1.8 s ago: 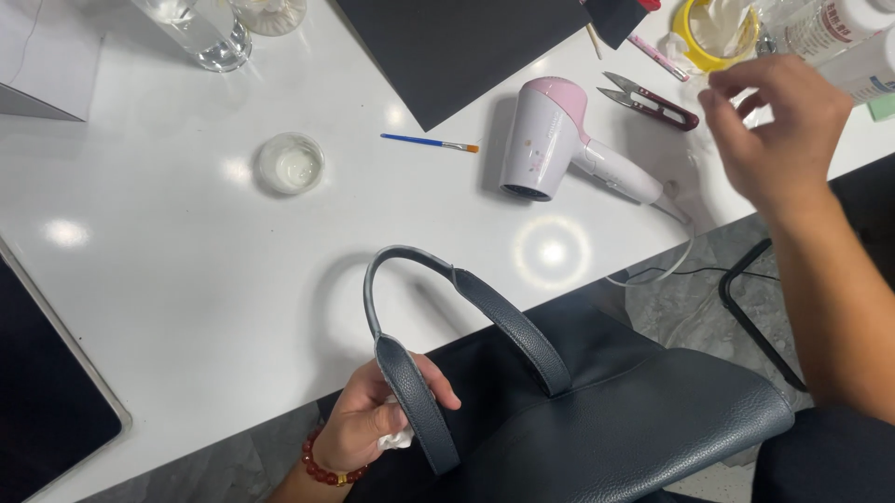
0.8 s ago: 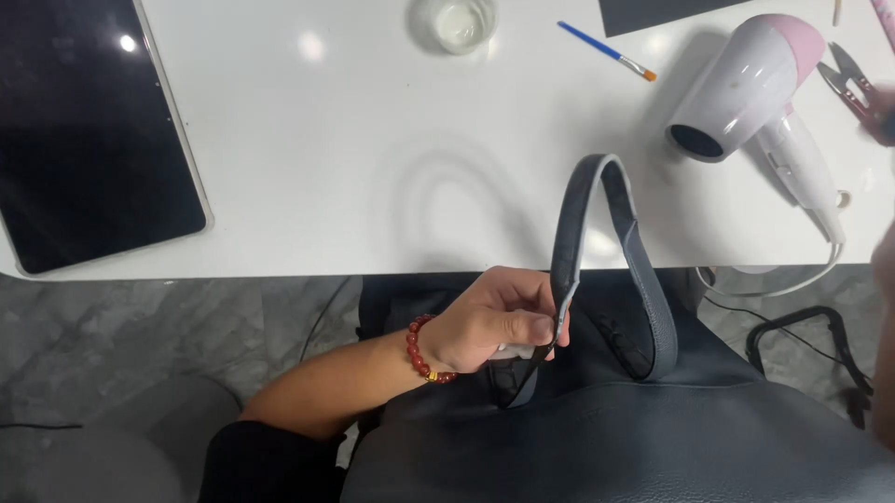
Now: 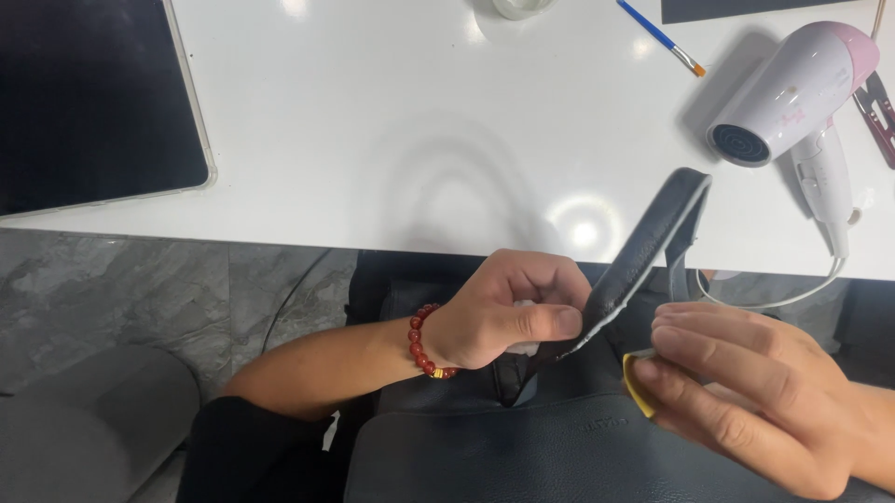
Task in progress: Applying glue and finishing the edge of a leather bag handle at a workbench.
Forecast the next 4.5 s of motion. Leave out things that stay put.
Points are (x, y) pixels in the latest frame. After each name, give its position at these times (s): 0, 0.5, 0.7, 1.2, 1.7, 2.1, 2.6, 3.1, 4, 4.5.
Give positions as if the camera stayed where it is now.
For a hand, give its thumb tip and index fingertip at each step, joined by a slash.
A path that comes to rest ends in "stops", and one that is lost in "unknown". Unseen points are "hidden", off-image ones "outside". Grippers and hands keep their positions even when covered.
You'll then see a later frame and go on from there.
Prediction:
yellow-backed sandpaper piece: (640, 380) (631, 370) (608, 382) (627, 366) (605, 386) (610, 382) (611, 395) (624, 374) (633, 365) (614, 383)
left hand: (573, 316)/(585, 326) (579, 334)/(580, 335) (579, 332)/(581, 332) (582, 333)/(587, 336) (582, 328)/(588, 335) (585, 329)/(586, 334) (584, 328)/(585, 334) (586, 338)/(587, 342) stops
right hand: (630, 374)/(649, 350) (621, 350)/(617, 355) (603, 364)/(594, 366) (619, 350)/(613, 345) (605, 365)/(608, 355) (609, 358)/(607, 348) (606, 386)/(607, 358) (611, 381)/(610, 361) (632, 357)/(627, 335) (635, 361)/(630, 337)

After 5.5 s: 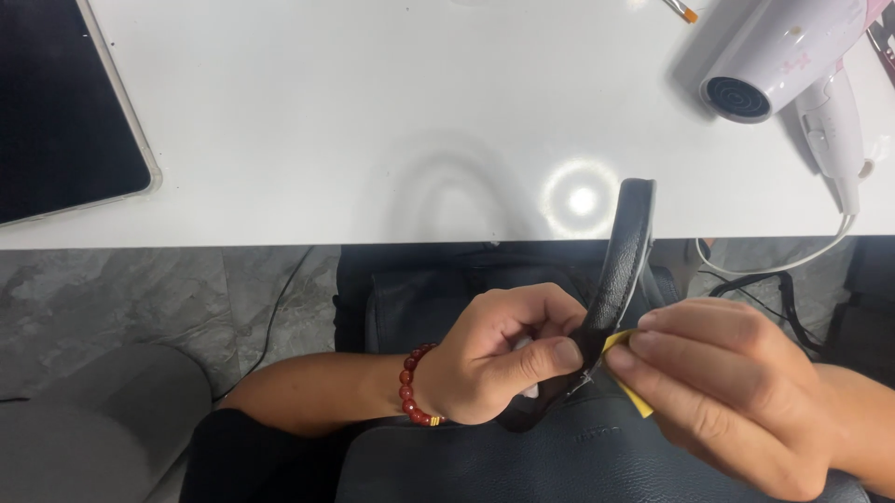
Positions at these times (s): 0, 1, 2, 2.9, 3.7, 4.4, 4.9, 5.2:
dark leather handbag: (566, 430) (583, 435) (585, 436) (587, 437) (587, 434) (580, 435) stops
yellow-backed sandpaper piece: (625, 373) (628, 401) (623, 401) (617, 403) (634, 374) (675, 357) (625, 362) (646, 362)
crumpled white tissue: (526, 363) (526, 366) (537, 393) (537, 394) (538, 392) (525, 363) stops
right hand: (622, 355)/(622, 341) (613, 370)/(632, 368) (607, 382)/(621, 364) (615, 369)/(623, 361) (634, 335)/(643, 341) (689, 351)/(667, 317) (609, 380)/(634, 368) (625, 387)/(658, 385)

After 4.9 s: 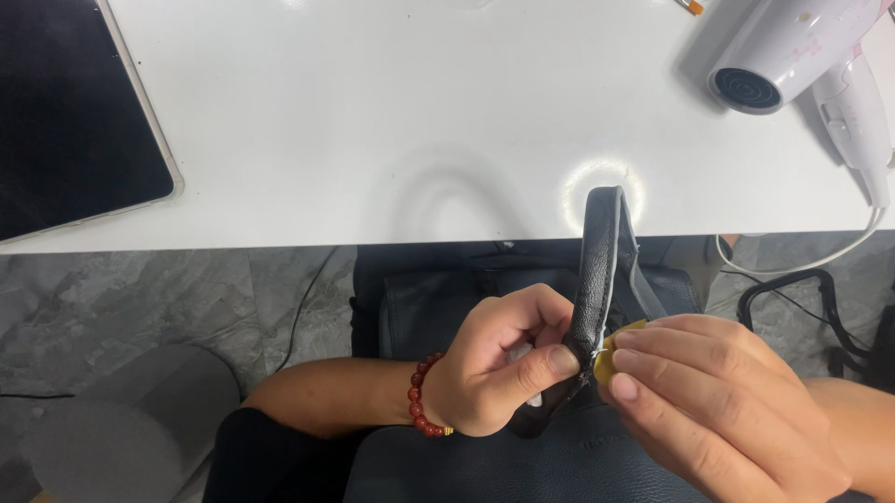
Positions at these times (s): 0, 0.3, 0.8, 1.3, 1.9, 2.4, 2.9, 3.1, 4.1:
yellow-backed sandpaper piece: (615, 361) (641, 361) (655, 345) (659, 337) (654, 343) (655, 344) (646, 348) (656, 343) (634, 354)
left hand: (566, 355)/(574, 350) (568, 360)/(579, 350) (572, 373)/(577, 354) stops
right hand: (601, 379)/(622, 367) (620, 387)/(651, 385) (616, 368)/(602, 372) (616, 365)/(607, 363) (612, 376)/(610, 360) (615, 376)/(614, 354) (612, 380)/(612, 362) (633, 362)/(639, 355) (610, 405)/(601, 381)

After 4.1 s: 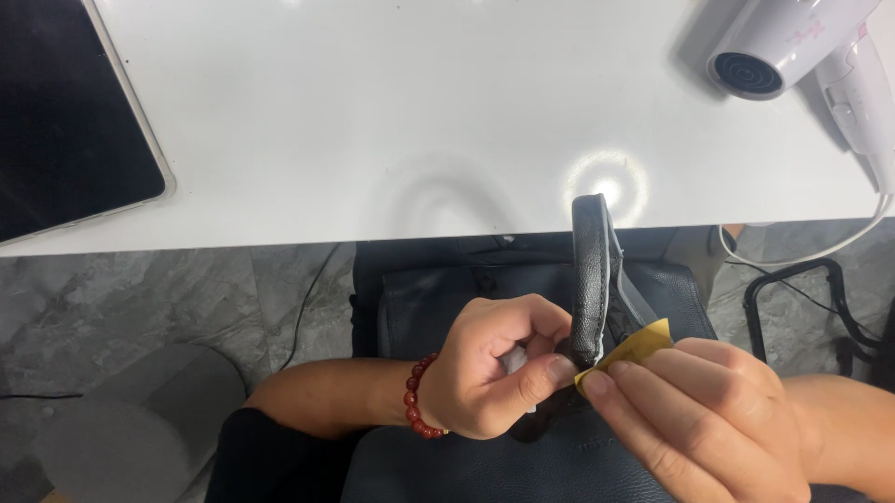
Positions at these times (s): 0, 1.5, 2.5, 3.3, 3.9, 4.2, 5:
dark leather handbag: (573, 437) (572, 434) (575, 434) (581, 435) (576, 435) (563, 436) (600, 426)
yellow-backed sandpaper piece: (629, 352) (620, 352) (613, 389) (620, 387) (620, 340) (679, 277) (759, 337)
crumpled white tissue: (516, 365) (521, 361) (533, 368) (536, 368) (513, 343) (503, 344) hidden
left hand: (566, 369)/(569, 353) (563, 350)/(571, 348) (562, 351)/(558, 344) (565, 348)/(560, 339) (563, 338)/(538, 339) (547, 333)/(549, 328) (539, 305)/(523, 308)
right hand: (606, 404)/(594, 379) (599, 391)/(594, 368) (591, 362)/(615, 353) (590, 376)/(615, 350) (614, 348)/(623, 333) (714, 319)/(709, 294) (791, 300)/(747, 318)

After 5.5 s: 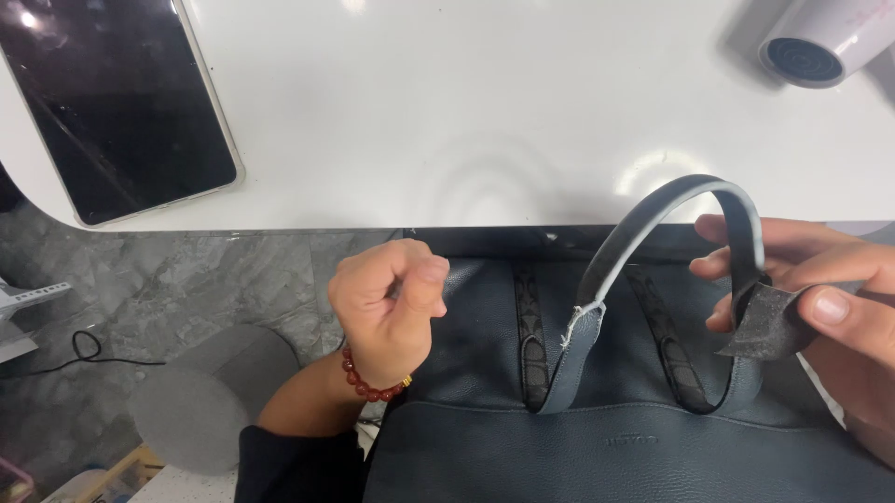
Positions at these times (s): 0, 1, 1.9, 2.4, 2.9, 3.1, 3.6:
yellow-backed sandpaper piece: (769, 323) (759, 304) (749, 291) (758, 301) (764, 293) stops
crumpled white tissue: hidden hidden (535, 341) (539, 285) (539, 341) (541, 338) (522, 310)
left hand: (441, 264)/(434, 291) (497, 305)/(457, 326) (549, 361)/(536, 331) (566, 289)/(548, 265) (572, 350)/(554, 324) (573, 353)/(554, 329) (526, 299)/(541, 297)
right hand: (811, 290)/(751, 320) (798, 275)/(741, 289) (779, 263)/(743, 264) (786, 277)/(751, 282) (800, 267)/(762, 265) (790, 270)/(754, 272) (795, 267)/(759, 266)

